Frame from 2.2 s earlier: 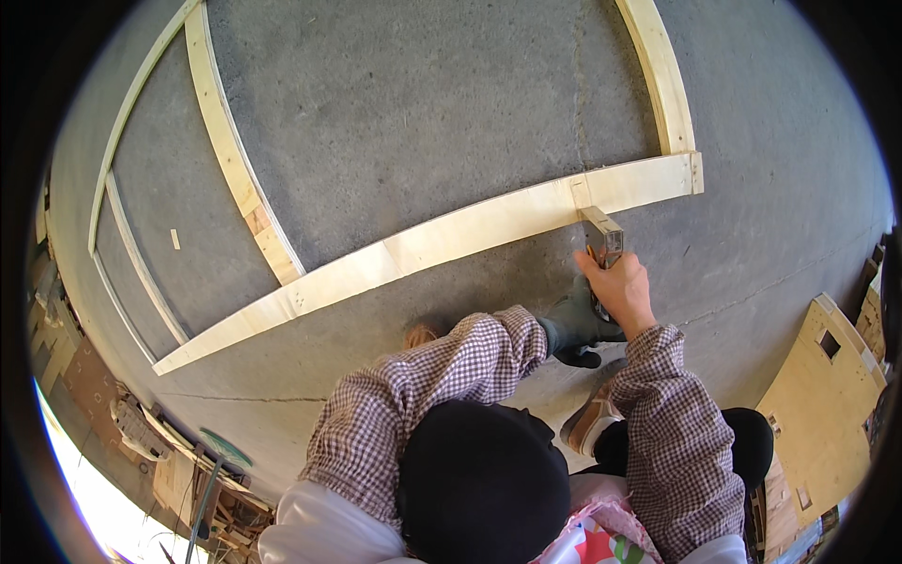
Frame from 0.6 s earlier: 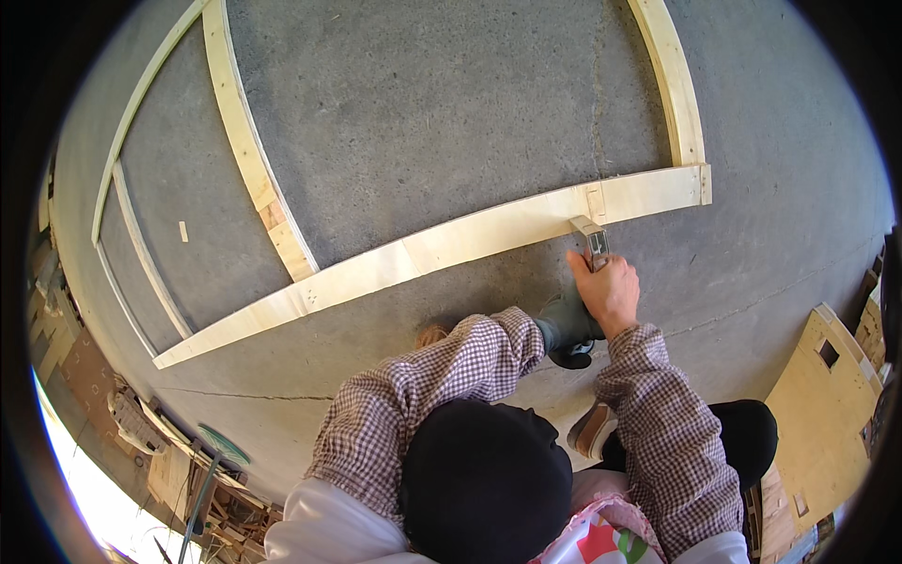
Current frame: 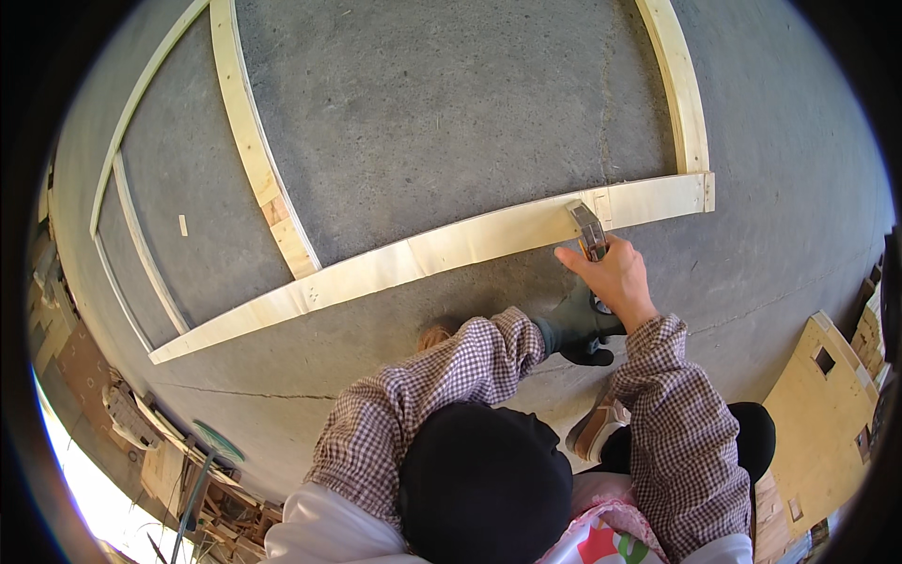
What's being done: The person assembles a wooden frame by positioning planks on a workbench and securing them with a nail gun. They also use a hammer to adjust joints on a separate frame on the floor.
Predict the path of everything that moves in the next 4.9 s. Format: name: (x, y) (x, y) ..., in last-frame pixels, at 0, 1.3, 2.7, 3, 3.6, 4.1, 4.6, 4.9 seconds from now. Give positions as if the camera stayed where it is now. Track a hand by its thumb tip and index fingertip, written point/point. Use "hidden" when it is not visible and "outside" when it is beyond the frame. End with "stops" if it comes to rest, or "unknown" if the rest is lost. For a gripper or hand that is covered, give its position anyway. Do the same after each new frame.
metal staple gun with orange grip: (591, 237) (581, 239) hidden hidden hidden outside outside outside
left hand: (612, 351)/(638, 321) (616, 323)/(620, 298) unknown

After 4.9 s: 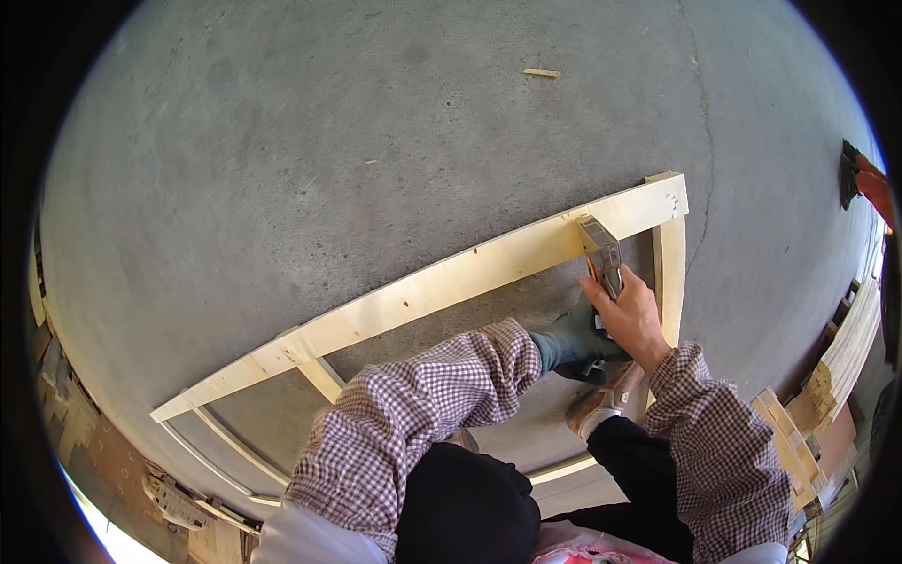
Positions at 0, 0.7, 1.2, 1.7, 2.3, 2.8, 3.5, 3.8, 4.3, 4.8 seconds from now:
metal staple gun with orange grip: (602, 257) (584, 263) (598, 270) (611, 286) (609, 281) (561, 300) (563, 294) (562, 292) (749, 388) (670, 458)
left hand: (623, 362)/(625, 304) (624, 347)/(618, 303) (619, 354)/(619, 315) (630, 350)/(626, 324) (618, 347)/(613, 326) (592, 348)/(596, 331) (597, 353)/(592, 332) (593, 356)/(591, 329) (464, 344)/(464, 336) (443, 329)/(446, 324)
right hand: (586, 281)/(603, 281) (566, 285)/(588, 285) (583, 293)/(599, 295) (595, 304)/(605, 305) (587, 296)/(607, 306) (545, 330)/(570, 309) (546, 314)/(574, 319) (550, 317)/(572, 313) (756, 427)/(749, 379) (664, 517)/(644, 467)

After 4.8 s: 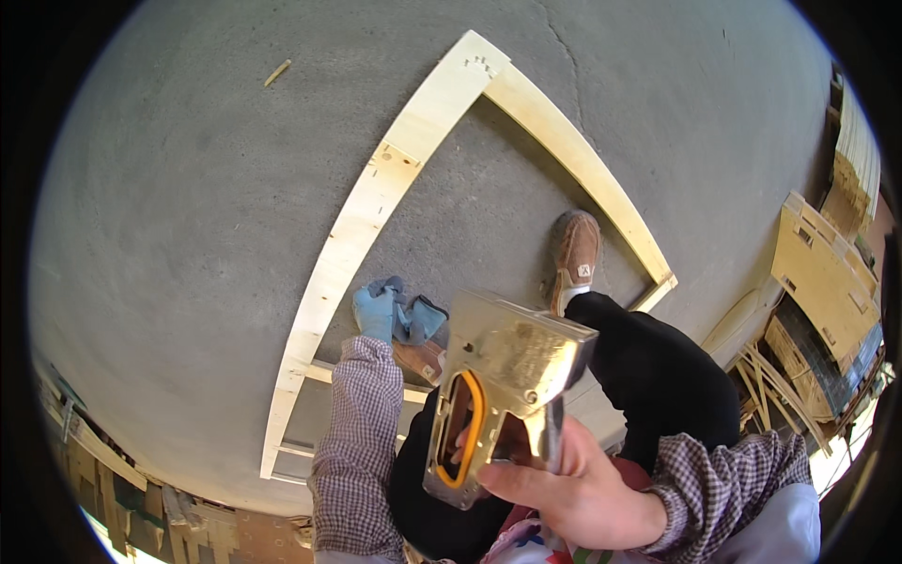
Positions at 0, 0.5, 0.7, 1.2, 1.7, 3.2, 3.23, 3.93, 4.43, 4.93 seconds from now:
metal staple gun with orange grip: (505, 388) (458, 371) (546, 503) (637, 532) (641, 528) (594, 499) (595, 500) (568, 515) stops
left hand: (392, 287)/(395, 281) (377, 507)/(376, 495) outside outside (586, 544)/(580, 538) (686, 473)/(685, 471) (684, 474)/(683, 472) (622, 511)/(620, 507) (615, 507)/(612, 506) (587, 520)/(583, 521)
right hand: (483, 467)/(475, 401) (498, 448)/(493, 403) outside/(608, 553) outside (645, 546)/(647, 537) (600, 502)/(595, 499) (601, 503)/(596, 500) (569, 514)/(569, 514) (571, 516)/(568, 518) (578, 527)/(578, 525)

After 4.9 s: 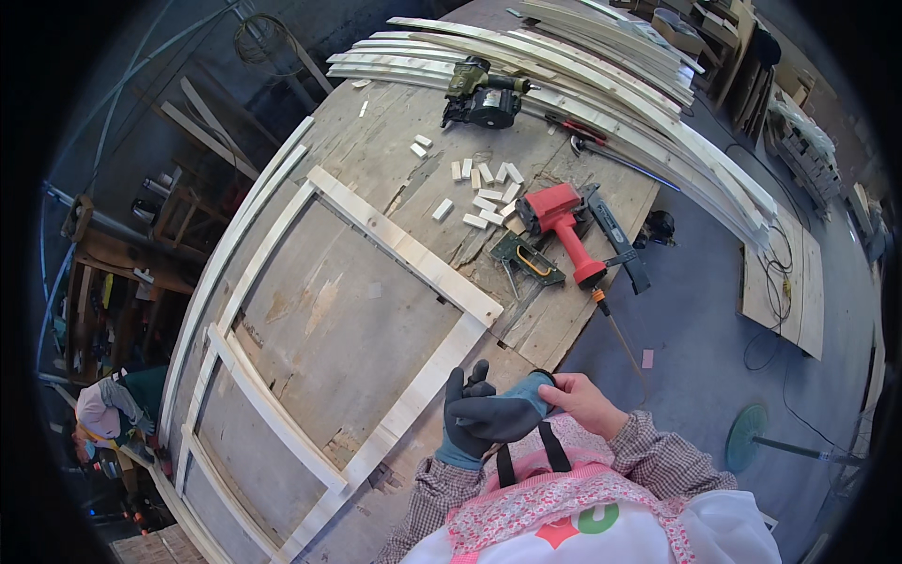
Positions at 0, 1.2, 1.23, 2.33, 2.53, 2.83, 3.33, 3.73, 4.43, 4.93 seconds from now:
left hand: (456, 372)/(483, 363) (670, 281)/(677, 260) (668, 281)/(675, 260) (714, 228)/(711, 214) (670, 232)/(663, 218) (656, 280)/(643, 270) (638, 335)/(623, 330) (558, 446)/(544, 440) (545, 436)/(542, 431) (586, 360)/(580, 351)
right hand: (542, 390)/(535, 391) (683, 213)/(674, 206) (683, 212)/(674, 204) (694, 142)/(689, 138) (684, 125)/(690, 118) (657, 126)/(660, 117) (644, 106)/(634, 105) (657, 232)/(646, 224) (608, 199)/(611, 164) (711, 190)/(720, 160)

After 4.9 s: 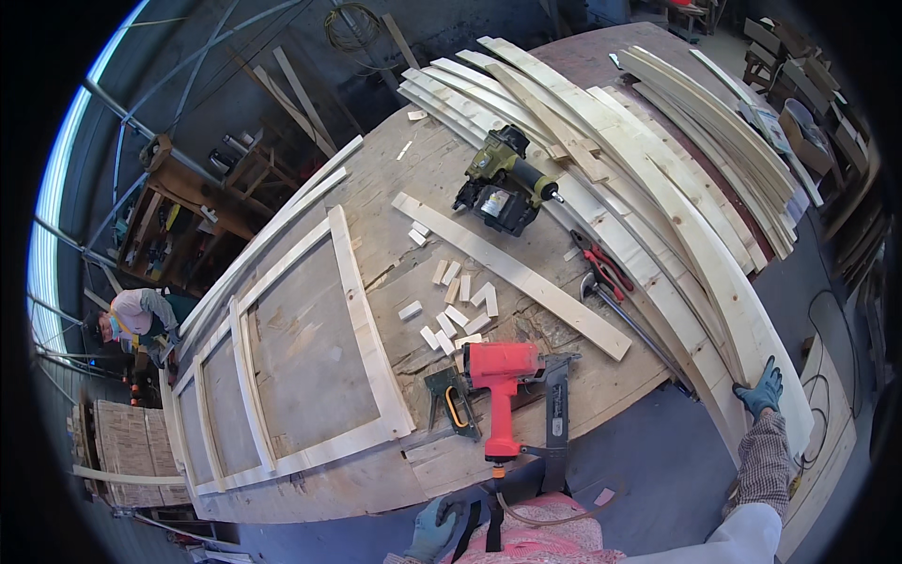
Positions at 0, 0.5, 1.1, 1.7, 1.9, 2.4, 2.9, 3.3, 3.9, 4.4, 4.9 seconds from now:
long thin wooden slat: (676, 219) (676, 219) (676, 219) (676, 219) (661, 226) (673, 299) (655, 360) (468, 373) (259, 488) (253, 479) (263, 474)
left hand: (454, 510)/(457, 499) (485, 498)/(483, 481) (428, 520)/(425, 506) (347, 507)/(349, 500) (358, 509)/(360, 503) (489, 451)/(495, 435) (655, 386)/(656, 387) (529, 466)/(525, 431) (281, 496)/(284, 488) (266, 472)/(270, 469) (294, 471)/(298, 473)
right hand: (741, 391)/(777, 355) (746, 384)/(769, 358) (592, 412)/(595, 382) (676, 403)/(714, 372) (718, 414)/(761, 388) (693, 477)/(730, 454) (648, 548)/(670, 520) (615, 510)/(637, 475) (503, 458)/(509, 423) (410, 432)/(407, 406) (451, 385)/(460, 378)

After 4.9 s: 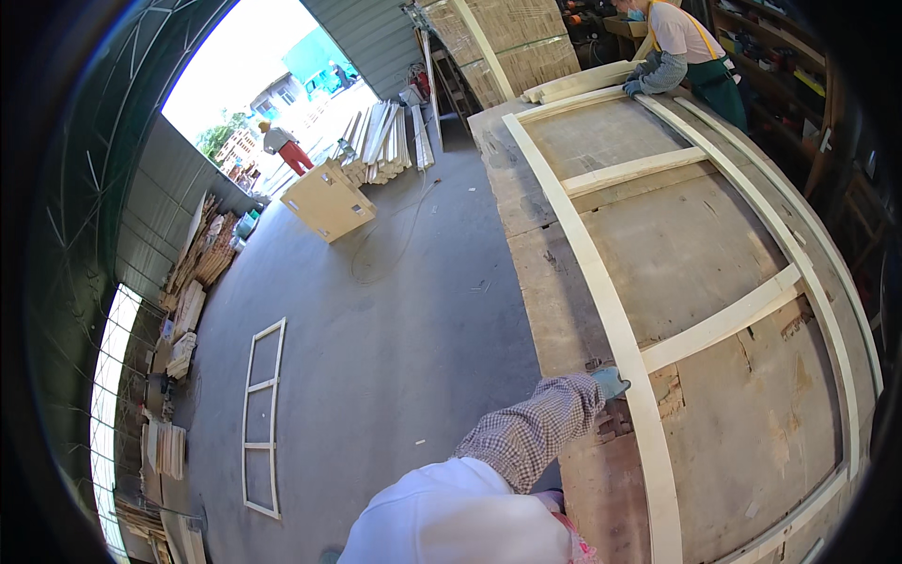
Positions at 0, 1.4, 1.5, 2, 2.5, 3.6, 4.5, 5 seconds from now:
long thin wooden slat: (620, 331) (689, 523) (692, 524) (692, 537) (740, 533) (708, 524) (698, 524) (693, 531)
wooden crosspiece with knots: (789, 522) (789, 522) (789, 522) (789, 522) (784, 533) (730, 558) stops
left hand: (626, 384)/(617, 375) outside outside outside outside outside outside outside
right hand: outside outside outside outside (731, 542)/(744, 557) outside outside outside

